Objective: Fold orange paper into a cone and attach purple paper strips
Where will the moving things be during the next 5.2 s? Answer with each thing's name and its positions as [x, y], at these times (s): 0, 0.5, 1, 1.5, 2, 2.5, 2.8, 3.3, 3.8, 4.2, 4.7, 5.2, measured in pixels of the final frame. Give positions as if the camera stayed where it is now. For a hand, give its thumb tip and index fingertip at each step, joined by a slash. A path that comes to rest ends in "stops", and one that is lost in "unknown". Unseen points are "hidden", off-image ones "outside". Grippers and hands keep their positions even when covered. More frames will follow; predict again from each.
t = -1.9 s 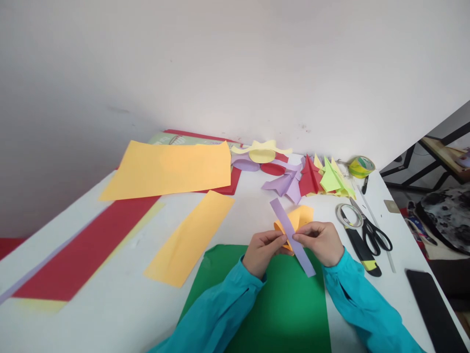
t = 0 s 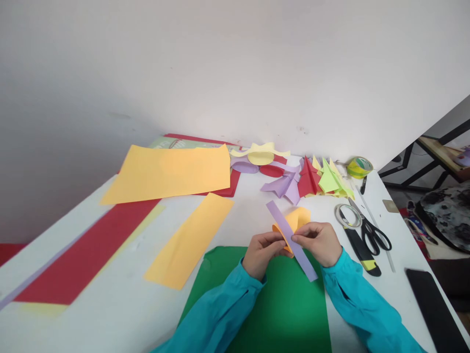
orange paper cone: [295, 223] [295, 223] [296, 224] [285, 206] [277, 199] [282, 202] [285, 203] [287, 202] [285, 205] [286, 206] [289, 204] [285, 202]
short purple paper strip: [292, 240] [291, 241] [291, 239] [275, 224] [273, 226] [279, 224] [279, 228] [280, 229] [281, 230] [282, 232] [287, 230] [280, 227]
left hand: [289, 243]/[293, 240] [290, 239]/[293, 239] [291, 239]/[292, 240] [276, 228]/[273, 230] [278, 230]/[272, 229] [276, 225]/[272, 230] [280, 230]/[274, 234] [283, 231]/[278, 229] [281, 231]/[277, 228] [272, 223]/[275, 223] [279, 233]/[275, 233] [279, 230]/[274, 227]
right hand: [291, 238]/[293, 237] [292, 238]/[293, 238] [290, 238]/[292, 238] [307, 216]/[303, 233] [285, 229]/[276, 229] [283, 225]/[281, 222] [281, 227]/[282, 227] [283, 230]/[285, 220] stops

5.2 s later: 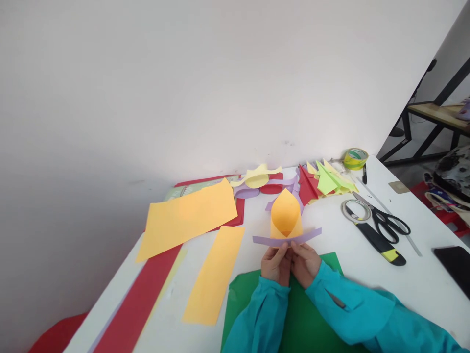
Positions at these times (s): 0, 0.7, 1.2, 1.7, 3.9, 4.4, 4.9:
orange paper cone: [286, 216] [269, 212] [285, 221] [291, 224] [317, 237] [319, 238] [329, 250]
short purple paper strip: [287, 241] [270, 237] [281, 247] [286, 250] [306, 281] [305, 282] [312, 300]
left hand: [286, 244]/[283, 242] [266, 235]/[263, 232] [280, 241]/[277, 240] [285, 242]/[285, 239] [297, 259]/[308, 260] [301, 257]/[307, 259] [304, 270]/[314, 268]
right hand: [289, 245]/[290, 235] [294, 251]/[291, 245] [295, 238]/[278, 248] [290, 237]/[278, 255] unknown

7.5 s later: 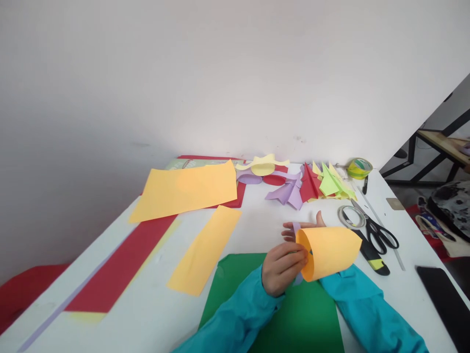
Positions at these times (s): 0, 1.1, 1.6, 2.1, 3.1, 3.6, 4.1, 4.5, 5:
orange paper cone: [327, 251] [291, 212] [317, 233] [303, 223] [290, 214] [304, 225] [288, 222] [287, 210] [291, 217]
short purple paper strip: [297, 229] [287, 241] [298, 273] [297, 270] [290, 250] [296, 271] [266, 275] [281, 240] [285, 254]
left hand: [298, 258]/[303, 249] [285, 233]/[285, 227] [293, 253]/[298, 257] [289, 250]/[293, 247] [281, 233]/[287, 231] [287, 243]/[294, 246] [275, 241]/[273, 230] [275, 228]/[274, 226] [282, 233]/[283, 229]
right hand: [305, 218]/[289, 224] [309, 215]/[286, 239] unknown

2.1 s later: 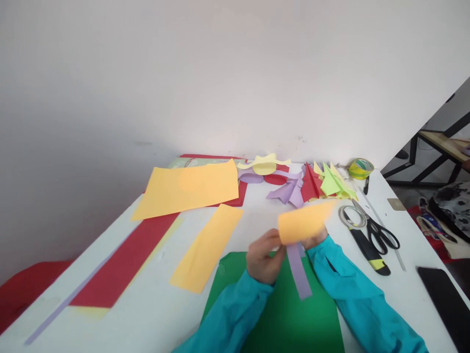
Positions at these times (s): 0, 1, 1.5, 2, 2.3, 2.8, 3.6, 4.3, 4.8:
orange paper cone: [304, 222] [291, 213] [305, 223] [289, 220] [288, 209] [292, 216] [289, 222] [291, 214] [294, 219]
short purple paper strip: [297, 268] [291, 248] [297, 270] [268, 273] [282, 239] [286, 252] [270, 272] [287, 246] [290, 262]
left hand: [289, 248]/[294, 245] [282, 231]/[287, 229] [288, 241]/[295, 244] [276, 239]/[275, 229] [276, 226]/[275, 225] [283, 231]/[284, 227] [281, 241]/[276, 229] [285, 230]/[285, 227] [284, 235]/[285, 235]

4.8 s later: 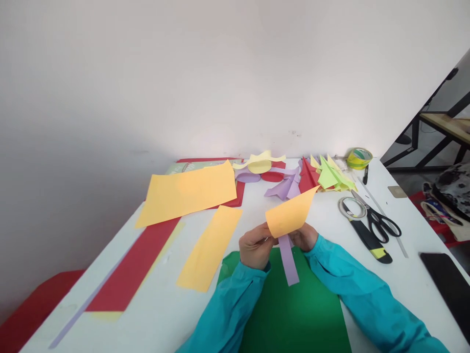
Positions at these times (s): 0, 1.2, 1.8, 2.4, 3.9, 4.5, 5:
orange paper cone: [289, 215] [281, 210] [280, 190] [286, 177] [267, 200] [263, 195] [253, 195]
short purple paper strip: [287, 258] [281, 248] [272, 209] [290, 202] [288, 207] [284, 218] [281, 214]
left hand: [281, 232]/[281, 232] [275, 227]/[273, 224] [264, 209]/[261, 199] [292, 205]/[292, 201] [291, 203]/[277, 201] [296, 208]/[293, 210] unknown

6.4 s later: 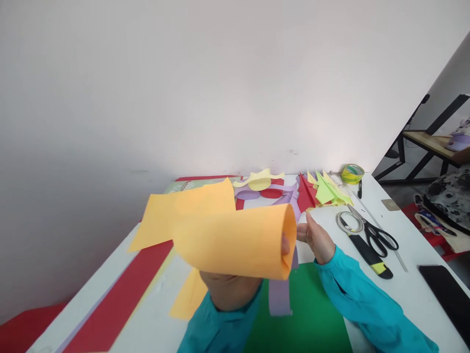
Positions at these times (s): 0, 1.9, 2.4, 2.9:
orange paper cone: [236, 241] [272, 223] [266, 223] [260, 223]
short purple paper strip: [280, 294] [307, 264] [297, 266] [288, 268]
left hand: [259, 247]/[269, 252] [293, 237]/[287, 224] unknown
right hand: [311, 210]/[286, 232] [334, 221]/[295, 252] [324, 212]/[296, 242] [327, 206]/[299, 233]

